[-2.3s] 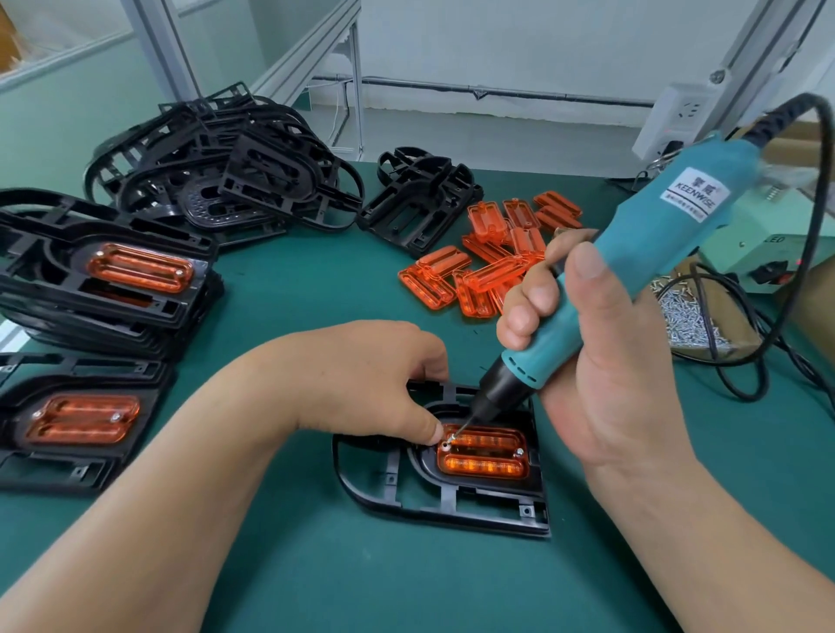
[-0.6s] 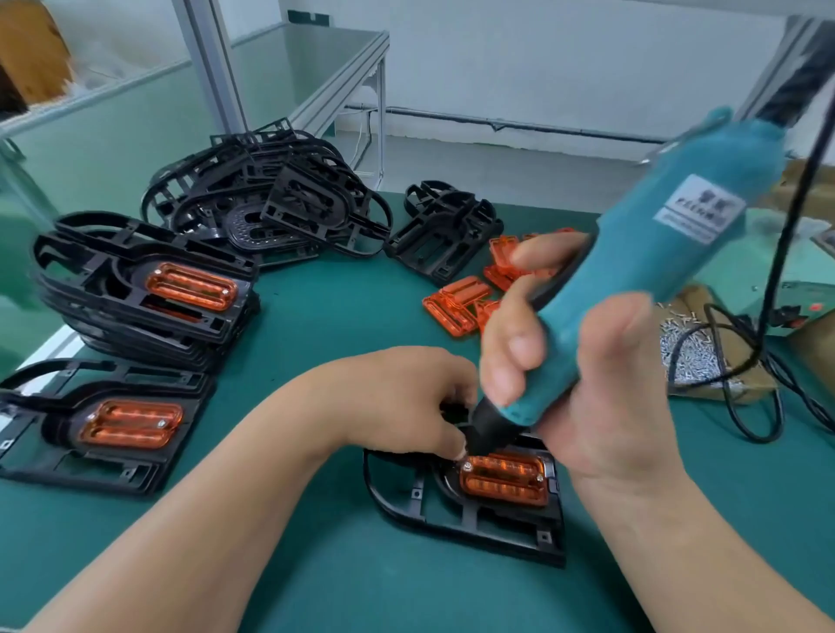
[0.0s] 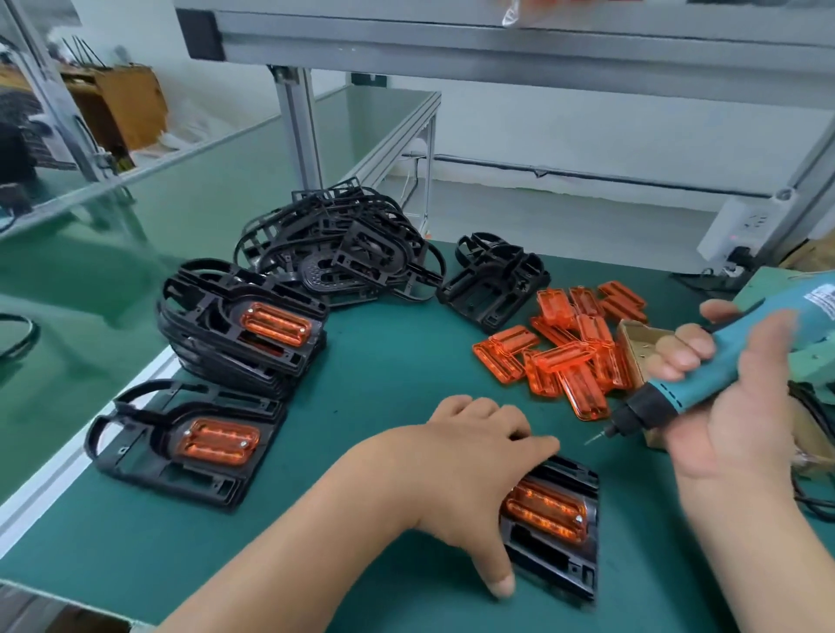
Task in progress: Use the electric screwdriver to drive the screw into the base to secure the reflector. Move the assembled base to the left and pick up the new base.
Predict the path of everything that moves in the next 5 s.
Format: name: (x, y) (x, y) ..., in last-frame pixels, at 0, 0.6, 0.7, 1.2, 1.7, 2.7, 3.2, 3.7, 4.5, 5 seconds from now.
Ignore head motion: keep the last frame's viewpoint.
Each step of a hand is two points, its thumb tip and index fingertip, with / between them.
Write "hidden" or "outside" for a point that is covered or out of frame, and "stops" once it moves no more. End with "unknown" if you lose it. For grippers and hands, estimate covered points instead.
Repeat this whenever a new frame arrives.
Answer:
teal electric screwdriver: (724, 359) hidden hidden hidden (727, 357) (737, 353) (741, 359) (755, 355) (786, 358) (790, 362)
black base with fitted orange reflector: (515, 509) hidden hidden hidden (177, 437) (276, 432) stops
black plastic base: (385, 258) (385, 258) (385, 258) (385, 258) (385, 258) hidden hidden (528, 456) (539, 527) (536, 528)

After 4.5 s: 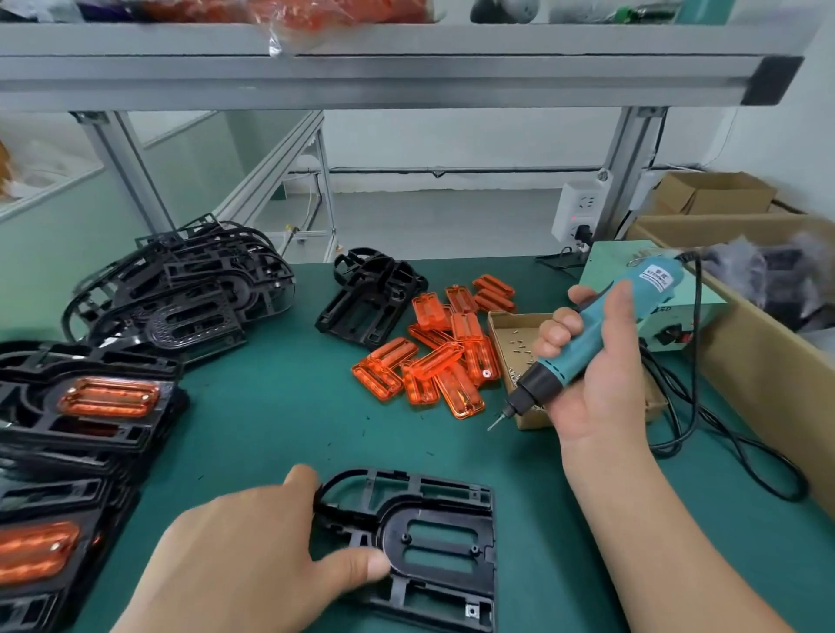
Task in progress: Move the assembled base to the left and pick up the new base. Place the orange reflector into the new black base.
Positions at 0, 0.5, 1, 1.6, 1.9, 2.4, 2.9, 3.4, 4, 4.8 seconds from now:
teal electric screwdriver: (598, 329) (602, 332) (604, 333) (558, 338) (505, 355) (508, 349) (511, 354) (512, 357) (526, 346) (523, 345)
orange reflector: (458, 390) (458, 390) (479, 399) (428, 421) (431, 392) (437, 394) (437, 392) (436, 390) (432, 523) (433, 539)
left hand: (404, 554)/(320, 494) (434, 372)/(482, 358) (472, 404)/(483, 370) (428, 426)/(417, 418) (415, 422)/(413, 403) (426, 418)/(421, 359) (429, 415)/(416, 360) (426, 414)/(414, 358) (431, 552)/(443, 501) (450, 566)/(453, 516)
right hand: (616, 285)/(573, 297) (626, 285)/(583, 295) (630, 286)/(587, 298) (561, 285)/(525, 306) (463, 348)/(470, 354) (462, 368)/(465, 354) (464, 362)/(467, 353) (466, 362)/(467, 352) (483, 345)/(488, 347) (480, 348)/(484, 346)

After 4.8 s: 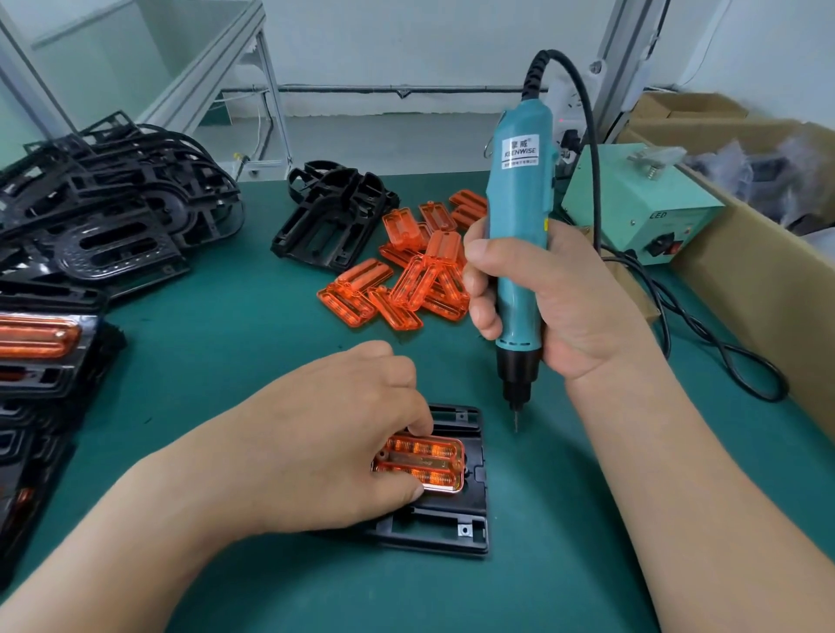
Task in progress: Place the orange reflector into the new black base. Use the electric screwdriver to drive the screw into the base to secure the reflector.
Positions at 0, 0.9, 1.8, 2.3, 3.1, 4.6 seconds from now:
teal electric screwdriver: (519, 245) (519, 244) (473, 288) (497, 264) (495, 261) (726, 225)
orange reflector: (420, 463) (424, 339) (419, 353) (417, 477) (431, 478) (443, 443)
left hand: (440, 489)/(440, 439) (399, 340)/(422, 290) (414, 396)/(428, 331) (438, 449)/(450, 454) (434, 477)/(451, 450) (538, 292)/(545, 277)
right hand: (468, 252)/(473, 249) (463, 247)/(464, 253) (439, 331)/(446, 313) (452, 288)/(458, 287) (449, 288)/(456, 288) (727, 173)/(721, 180)

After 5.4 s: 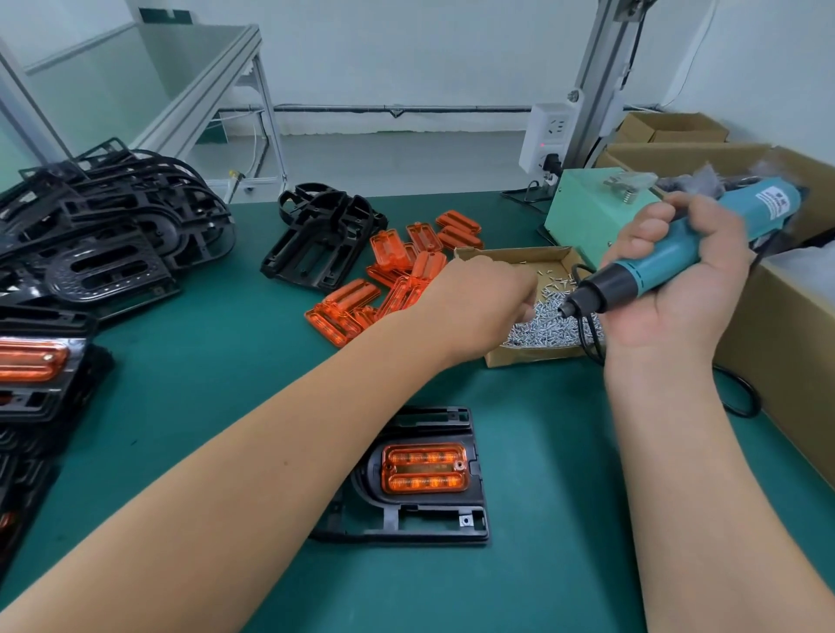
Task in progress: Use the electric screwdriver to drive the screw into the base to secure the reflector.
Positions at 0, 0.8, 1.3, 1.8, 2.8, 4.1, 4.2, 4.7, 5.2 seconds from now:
teal electric screwdriver: (681, 251) (582, 260) (584, 260) (587, 256) (570, 265) (526, 270) (525, 269) (522, 261) (512, 276)
small silver screw: hidden hidden (436, 370) (434, 369) (436, 374) (461, 448) stops
left hand: (520, 302)/(517, 306) (399, 341)/(407, 346) (427, 376)/(436, 361) (426, 378)/(435, 362) (428, 375)/(436, 348) (438, 442)/(404, 393) (438, 440)/(404, 391) (437, 436)/(397, 399) (435, 432)/(402, 395)
right hand: (675, 203)/(671, 208) (593, 206)/(563, 222) (594, 206)/(568, 221) (588, 205)/(567, 221) (555, 221)/(545, 235) (482, 255)/(484, 261) (476, 257)/(481, 266) (449, 297)/(449, 297) (432, 348)/(446, 339)

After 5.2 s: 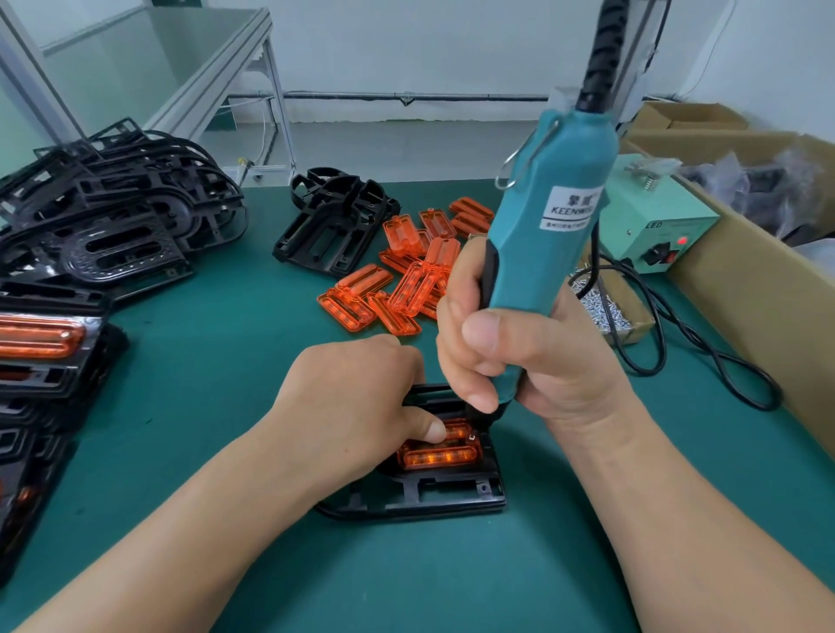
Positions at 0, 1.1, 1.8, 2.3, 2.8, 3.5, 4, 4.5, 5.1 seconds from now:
teal electric screwdriver: (538, 255) (588, 254) (588, 259) (592, 257) (600, 256) (602, 260) (585, 259) (579, 257) (574, 259)
left hand: (448, 417)/(415, 380) (381, 328)/(403, 296) (388, 294)/(404, 290) (431, 314)/(414, 341) (422, 337)/(440, 333) (428, 362)/(438, 356) (419, 357)/(435, 354) (414, 351)/(439, 352) (442, 360)/(452, 334)
right hand: (453, 328)/(467, 320) (578, 208)/(564, 222) (571, 218)/(563, 225) (575, 214)/(568, 223) (592, 208)/(580, 223) (596, 208)/(579, 223) (590, 201)/(560, 225) (585, 199)/(557, 222) (569, 205)/(551, 227)

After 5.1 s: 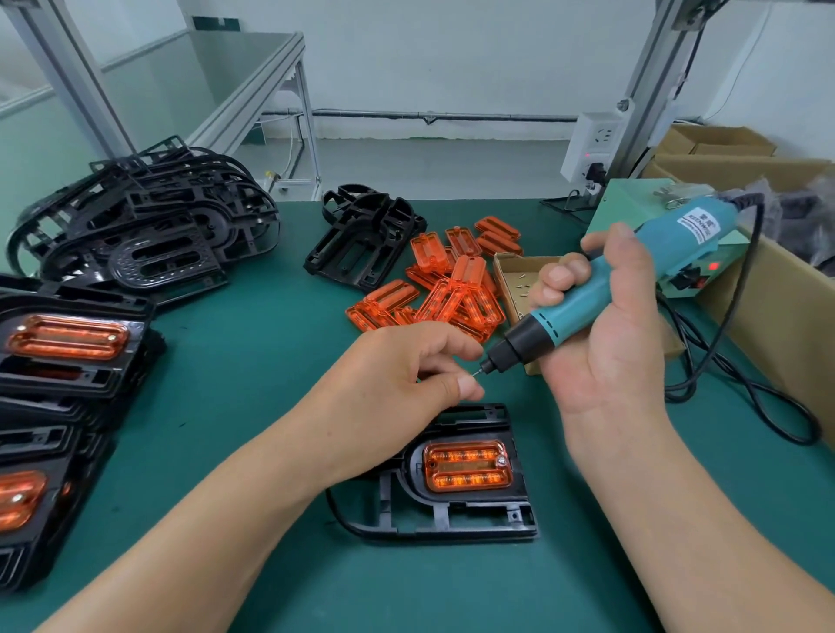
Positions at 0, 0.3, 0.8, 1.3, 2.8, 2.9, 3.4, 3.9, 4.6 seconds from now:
teal electric screwdriver: (607, 283) (590, 287) (561, 288) (557, 287) (538, 252) (575, 248) (638, 267) hidden hidden
small silver screw: (471, 377) (452, 414) (436, 458) (436, 460) (433, 465) (433, 465) hidden hidden hidden
left hand: (471, 378)/(481, 353) (430, 354)/(453, 346) (426, 454)/(435, 404) (433, 453)/(434, 409) (429, 450)/(428, 423) (432, 453)/(426, 422) (457, 582)/(463, 425) unknown
right hand: (602, 230)/(583, 251) (571, 241)/(559, 258) (505, 269)/(507, 282) (487, 283)/(498, 299) (475, 286)/(402, 266) (555, 236)/(473, 235) (695, 211)/(624, 228) unknown

